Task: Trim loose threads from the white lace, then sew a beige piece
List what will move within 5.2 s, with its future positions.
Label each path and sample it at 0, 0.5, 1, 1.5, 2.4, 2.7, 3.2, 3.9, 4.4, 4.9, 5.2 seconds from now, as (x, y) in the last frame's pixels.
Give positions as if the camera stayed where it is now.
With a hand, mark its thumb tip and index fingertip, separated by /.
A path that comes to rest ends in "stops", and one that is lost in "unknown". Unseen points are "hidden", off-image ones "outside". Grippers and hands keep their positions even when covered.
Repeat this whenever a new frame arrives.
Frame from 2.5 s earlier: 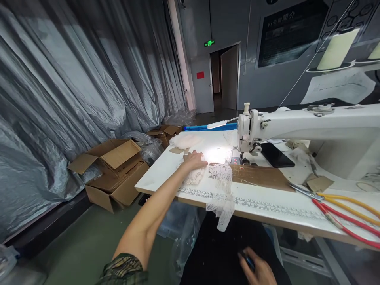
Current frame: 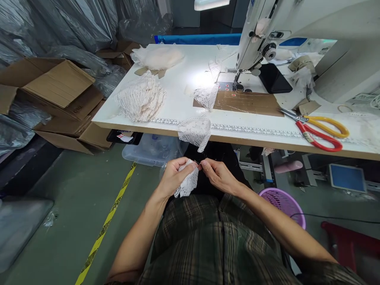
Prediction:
blue thread snips: (200, 165) (200, 165) (221, 160) (227, 155) (221, 171) (221, 186) (204, 167) (203, 175) (218, 170) (225, 165) (220, 192)
chain of white lace pieces: (196, 131) (196, 131) (196, 131) (194, 137) (206, 131) (203, 138) (202, 138) (203, 132) (203, 132) (213, 132) (204, 137)
small stack of white lace pieces: (188, 180) (188, 184) (194, 185) (194, 185) (194, 185) (198, 198) (193, 190) (193, 189) (199, 190) (199, 190) (200, 198)
left hand: (198, 165)/(197, 170) (199, 169)/(196, 173) (205, 155)/(201, 149) (203, 153)/(201, 158) (207, 180)/(204, 159) (208, 183)/(209, 179) (203, 177)/(201, 178) (202, 178)/(198, 182) (205, 163)/(201, 152) (214, 176)/(211, 161) (205, 179)/(210, 178)
right hand: (202, 163)/(200, 174) (198, 169)/(200, 176) (211, 162)/(215, 166) (214, 157)/(213, 159) (210, 173)/(206, 175) (208, 187)/(207, 188) (207, 164)/(207, 175) (203, 172)/(205, 182) (208, 171)/(212, 173) (215, 164)/(213, 164) (208, 193)/(205, 191)

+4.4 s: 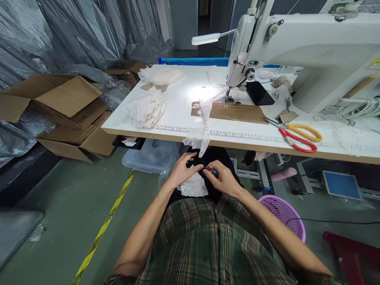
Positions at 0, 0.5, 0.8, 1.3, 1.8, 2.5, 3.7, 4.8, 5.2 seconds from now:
blue thread snips: (214, 172) (219, 165) (215, 189) (198, 168) (197, 173) (218, 168) (206, 177) (213, 176) (220, 157)
chain of white lace pieces: (199, 137) (208, 137) (200, 141) (199, 141) (199, 139) (198, 137) (208, 147) (208, 143) (216, 141)
small stack of white lace pieces: (194, 186) (194, 186) (197, 194) (194, 187) (193, 187) (194, 189) stops
left hand: (202, 165)/(199, 156) (210, 175)/(206, 162) (201, 176)/(205, 177) (197, 176)/(197, 178) (197, 177)/(195, 180) (205, 160)/(200, 166) (200, 176)/(197, 174) (194, 160)/(188, 150) (209, 175)/(208, 178)
right hand: (205, 172)/(209, 175) (210, 165)/(209, 165) (204, 190)/(201, 189) (199, 167)/(199, 179) (196, 174)/(200, 184) (209, 169)/(212, 172) (209, 175)/(204, 182) (203, 178)/(206, 179) (207, 160)/(211, 158)

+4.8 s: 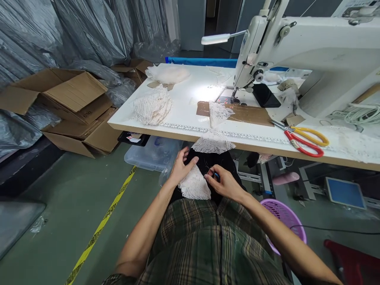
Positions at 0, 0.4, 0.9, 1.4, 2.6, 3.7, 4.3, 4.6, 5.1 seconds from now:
blue thread snips: (216, 176) (224, 157) (216, 186) (206, 167) (213, 185) (206, 169) (211, 185) (220, 173) (226, 168)
chain of white lace pieces: (212, 142) (220, 141) (215, 145) (213, 142) (209, 136) (209, 135) (209, 135) (209, 135) (224, 135)
small stack of white lace pieces: (195, 185) (195, 185) (203, 194) (200, 185) (192, 184) (199, 185) (199, 187) (203, 186) (203, 186)
left hand: (197, 159)/(191, 149) (212, 175)/(212, 178) (202, 165)/(212, 171) (205, 171)/(206, 172) (195, 158)/(199, 147) (204, 171)/(205, 174) (202, 174)/(203, 174) (202, 157)/(200, 153) (214, 178)/(211, 171)
right hand: (205, 177)/(209, 178) (211, 159)/(214, 158) (206, 187)/(202, 188) (208, 165)/(207, 178) (199, 186)/(205, 191) (206, 167)/(204, 176) (201, 189)/(207, 188) (210, 176)/(215, 177) (216, 168)/(215, 169)

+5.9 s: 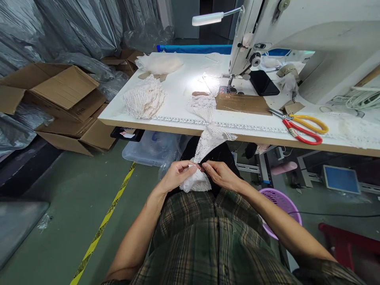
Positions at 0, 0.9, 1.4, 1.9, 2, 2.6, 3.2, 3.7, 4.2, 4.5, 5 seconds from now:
blue thread snips: (202, 166) (215, 168) (221, 155) (217, 173) (206, 164) (203, 163) (214, 167) (220, 153) (211, 186) (203, 161) (199, 159)
chain of white lace pieces: (209, 139) (207, 134) (206, 125) (196, 138) (197, 139) (200, 130) (200, 130) (199, 136) (198, 133) stops
left hand: (199, 170)/(200, 172) (198, 149)/(191, 139) (212, 172)/(211, 170) (205, 168)/(204, 167) (204, 168)/(202, 167) (201, 165)/(200, 167) (199, 169)/(200, 164) (202, 173)/(199, 157) (202, 167)/(200, 157) (199, 163)/(199, 162) (199, 163)/(198, 167)
right hand: (202, 166)/(203, 175) (205, 169)/(210, 169) (210, 155)/(212, 155) (206, 173)/(203, 175) (211, 165)/(205, 172) (203, 161)/(202, 170) (205, 167)/(209, 169) (205, 153)/(208, 159) (202, 192)/(204, 192) (207, 160)/(204, 170) (198, 158)/(201, 168)

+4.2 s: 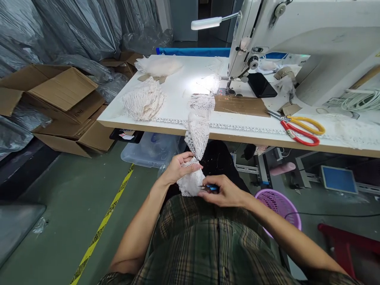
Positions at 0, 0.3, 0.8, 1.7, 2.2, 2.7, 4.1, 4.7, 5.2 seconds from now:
blue thread snips: (211, 188) (203, 162) (198, 161) (207, 163) (216, 148) (211, 192) (209, 172) (215, 159) (205, 163)
chain of white lace pieces: (198, 135) (197, 135) (197, 134) (199, 127) (198, 128) (194, 138) (196, 132) (195, 144) (195, 138)
left hand: (201, 168)/(200, 158) (199, 164)/(199, 164) (199, 164)/(197, 168) (198, 163)/(198, 166) (195, 160)/(195, 155) (197, 166)/(199, 160) (199, 168)/(198, 167) (189, 164)/(198, 152) (200, 168)/(200, 164)
right hand: (201, 193)/(203, 194) (207, 162)/(204, 171) (198, 159)/(201, 169) (198, 169)/(201, 172) (203, 147)/(203, 147) (204, 197)/(206, 199) (200, 172)/(205, 174) (200, 162)/(204, 168) (209, 168)/(205, 175)

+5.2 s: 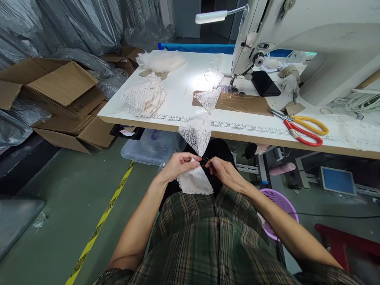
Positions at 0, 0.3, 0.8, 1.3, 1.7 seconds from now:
blue thread snips: (206, 162) (202, 160) (202, 162) (222, 151) (217, 155)
left hand: (201, 166)/(201, 162) (201, 166)/(201, 167) (201, 165)/(199, 169) (198, 169)/(197, 160) (190, 157)/(198, 152)
right hand: (210, 166)/(206, 173) (204, 158)/(203, 169) (201, 161)/(203, 171) (211, 150)/(210, 149) (204, 156)/(207, 162)

